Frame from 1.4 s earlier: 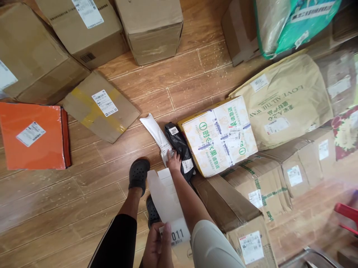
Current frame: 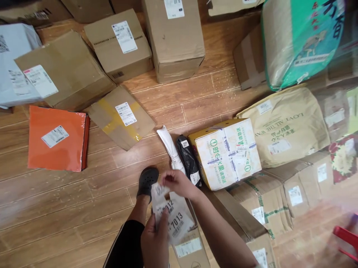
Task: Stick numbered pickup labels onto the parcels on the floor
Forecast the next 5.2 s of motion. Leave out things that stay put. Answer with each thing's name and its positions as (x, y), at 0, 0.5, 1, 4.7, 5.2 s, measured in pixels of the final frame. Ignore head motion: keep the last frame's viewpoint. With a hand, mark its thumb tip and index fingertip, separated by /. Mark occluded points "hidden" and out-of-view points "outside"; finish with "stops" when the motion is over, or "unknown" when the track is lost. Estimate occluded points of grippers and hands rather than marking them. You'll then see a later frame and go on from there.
strip of numbered pickup labels: (173, 214) (175, 227) (184, 234) outside outside
left hand: (165, 197)/(164, 197) (157, 171)/(158, 169) (177, 237)/(181, 228) outside outside
right hand: (162, 176)/(162, 178) (167, 133)/(165, 128) (182, 183)/(171, 191) unknown

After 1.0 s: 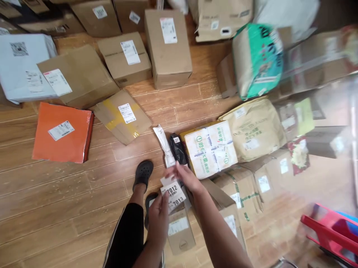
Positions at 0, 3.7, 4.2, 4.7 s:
strip of numbered pickup labels: (173, 195) (344, 159) (324, 167) (331, 154)
brown cardboard box with black printed characters: (327, 141) hidden (351, 158) (337, 143)
left hand: (168, 195)/(172, 195) (349, 152)/(336, 154) (331, 164)/(325, 164) (340, 149)/(333, 150)

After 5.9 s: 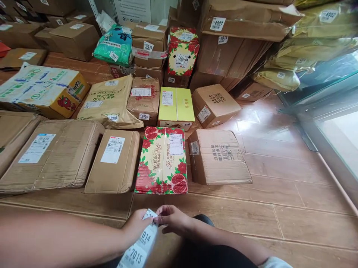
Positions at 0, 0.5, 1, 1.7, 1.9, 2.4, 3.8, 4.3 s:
strip of numbered pickup labels: (141, 244) (154, 223) (87, 242) (94, 210) (91, 209) (88, 238) (51, 213) (43, 219)
small white label numbered 7014: hidden hidden hidden (99, 192) (96, 195) (110, 200) hidden hidden
left hand: (158, 216)/(152, 221) (159, 213)/(158, 214) (99, 224)/(96, 227) (91, 192)/(102, 195) (93, 194)/(99, 200) (102, 216)/(92, 222) (45, 201)/(60, 203) (37, 205)/(49, 212)
right hand: (153, 222)/(156, 218) (165, 196)/(166, 199) (162, 194)/(161, 201) (93, 196)/(102, 193) (88, 196)/(102, 195) (112, 199)/(116, 203) (55, 196)/(62, 198) (52, 202)/(61, 204)

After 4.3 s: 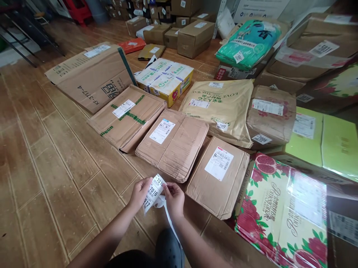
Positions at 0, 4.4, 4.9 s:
strip of numbered pickup labels: (154, 193) outside outside
right hand: (163, 183)/(163, 186) outside outside

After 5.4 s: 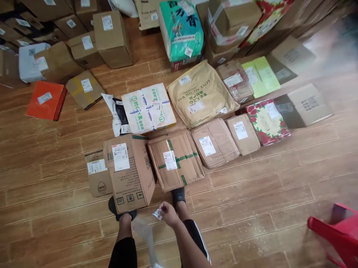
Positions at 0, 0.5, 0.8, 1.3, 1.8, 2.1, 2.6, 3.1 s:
strip of numbered pickup labels: (147, 240) outside outside (99, 250) (96, 251) (101, 253) (100, 245) (90, 236)
small white label numbered 7017: (158, 214) (135, 237) (133, 199) stops
left hand: (145, 230)/(144, 228) (130, 208)/(131, 210) (121, 260)/outside (92, 243)/(103, 249) (90, 245)/(101, 252) (94, 244)/(103, 253) (92, 240)/(103, 247) (82, 234)/(97, 234)
right hand: (154, 211)/(160, 210) (134, 230)/(139, 226) (134, 195)/(140, 196) (137, 196)/(150, 194) (134, 196)/(139, 196) (136, 196)/(140, 198) (137, 184)/(150, 178) (89, 232)/(89, 232)

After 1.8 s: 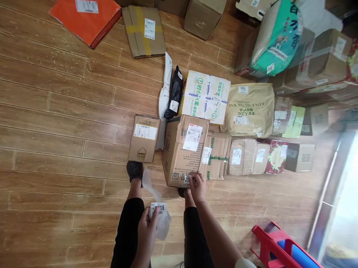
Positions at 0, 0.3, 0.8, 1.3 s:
strip of numbered pickup labels: (159, 213) (160, 215) (160, 208) (150, 198)
left hand: (158, 206)/(157, 214) (158, 207)/(156, 215) (158, 203)/(157, 210) (146, 194)/(149, 197)
right hand: (189, 176)/(189, 177) (191, 177)/(189, 179) (195, 167)/(203, 166) (151, 194)/(149, 194)

